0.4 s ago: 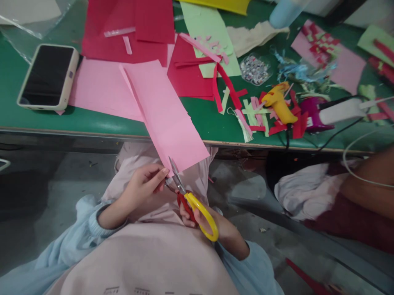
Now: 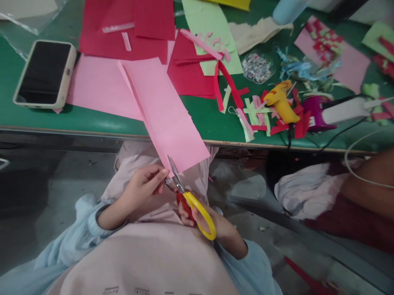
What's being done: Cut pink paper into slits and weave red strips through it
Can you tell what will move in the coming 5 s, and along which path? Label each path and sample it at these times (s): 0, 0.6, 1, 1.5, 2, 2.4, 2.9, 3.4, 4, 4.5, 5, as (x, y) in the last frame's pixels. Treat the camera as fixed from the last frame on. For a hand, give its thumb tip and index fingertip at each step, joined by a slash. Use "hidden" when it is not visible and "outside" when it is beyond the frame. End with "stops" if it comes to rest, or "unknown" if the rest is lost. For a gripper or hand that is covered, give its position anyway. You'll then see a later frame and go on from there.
pink paper with a folded edge: (163, 112) (162, 113) (158, 113) (160, 115) (161, 116) (161, 116) (162, 117) (165, 121) (164, 122) (165, 123) (166, 126)
left hand: (169, 170)/(162, 187) (170, 167)/(163, 184) (165, 164)/(162, 178) (165, 165)/(162, 178) (165, 167)/(162, 180) (165, 167)/(161, 181) (166, 167)/(161, 182) (168, 170)/(163, 183) (168, 171)/(164, 184) (166, 166)/(159, 182) (165, 168)/(162, 180)

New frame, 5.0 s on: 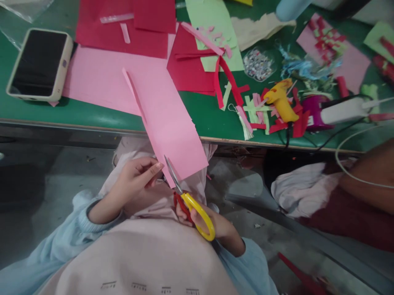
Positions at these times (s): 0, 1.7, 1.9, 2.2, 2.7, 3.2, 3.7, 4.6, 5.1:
pink paper with a folded edge: (164, 122) (165, 125) (164, 124) (167, 128) (167, 128) (167, 128) (168, 131) stops
right hand: (192, 211)/(186, 217) (185, 216)/(175, 202) (190, 216)/(180, 209) (196, 215)/(184, 215) (195, 215)/(189, 223) (194, 214)/(186, 220) (195, 214)/(190, 218) (194, 215)/(187, 218) (192, 216)/(186, 218)

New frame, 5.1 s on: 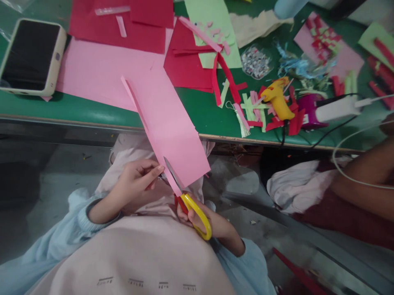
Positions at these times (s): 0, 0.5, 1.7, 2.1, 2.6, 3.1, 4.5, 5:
left hand: (164, 167)/(163, 176) (161, 160)/(156, 172) (162, 164)/(160, 174) (162, 165)/(161, 174) (163, 165)/(161, 175) (166, 168)/(162, 178) (160, 162)/(155, 173) (162, 166)/(159, 176)
right hand: (189, 212)/(183, 214) (189, 213)/(179, 209) (191, 212)/(185, 219) (191, 212)/(186, 218) (191, 211)/(186, 218) (193, 211)/(186, 218) (191, 213)/(187, 220) (195, 210)/(191, 220)

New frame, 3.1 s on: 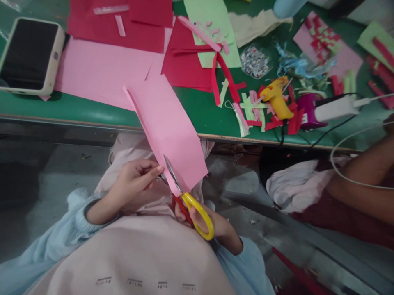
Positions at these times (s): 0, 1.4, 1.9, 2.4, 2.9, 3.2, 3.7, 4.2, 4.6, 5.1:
scissors with yellow and red handles: (184, 197) (183, 199) (185, 198) (185, 198) (186, 197) (195, 205) (197, 201) (188, 197) (185, 195) (184, 195)
left hand: (165, 167)/(162, 177) (159, 161)/(154, 173) (161, 165)/(158, 175) (162, 166)/(159, 175) (161, 162)/(157, 173) (158, 157)/(157, 165) (158, 161)/(155, 170) (161, 164)/(160, 174) (165, 166)/(162, 175) (166, 166)/(163, 174)
right hand: (192, 210)/(185, 217) (190, 212)/(186, 220) (194, 210)/(190, 219) (192, 210)/(187, 220) (193, 208)/(186, 221) (203, 218)/(198, 224) (205, 214)/(198, 213) (195, 208)/(181, 209) (192, 208)/(178, 211) (191, 207)/(177, 211)

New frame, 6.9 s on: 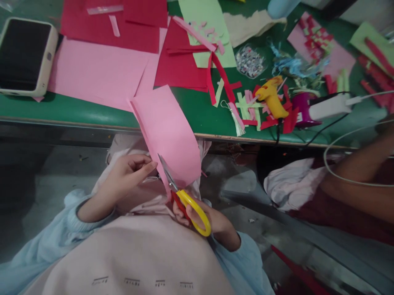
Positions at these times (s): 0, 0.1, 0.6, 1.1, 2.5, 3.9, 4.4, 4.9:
right hand: (186, 205)/(172, 205) (186, 205)/(172, 206) (195, 206)/(182, 218) (190, 208)/(181, 214) (187, 209)/(174, 212) (188, 206)/(172, 211) stops

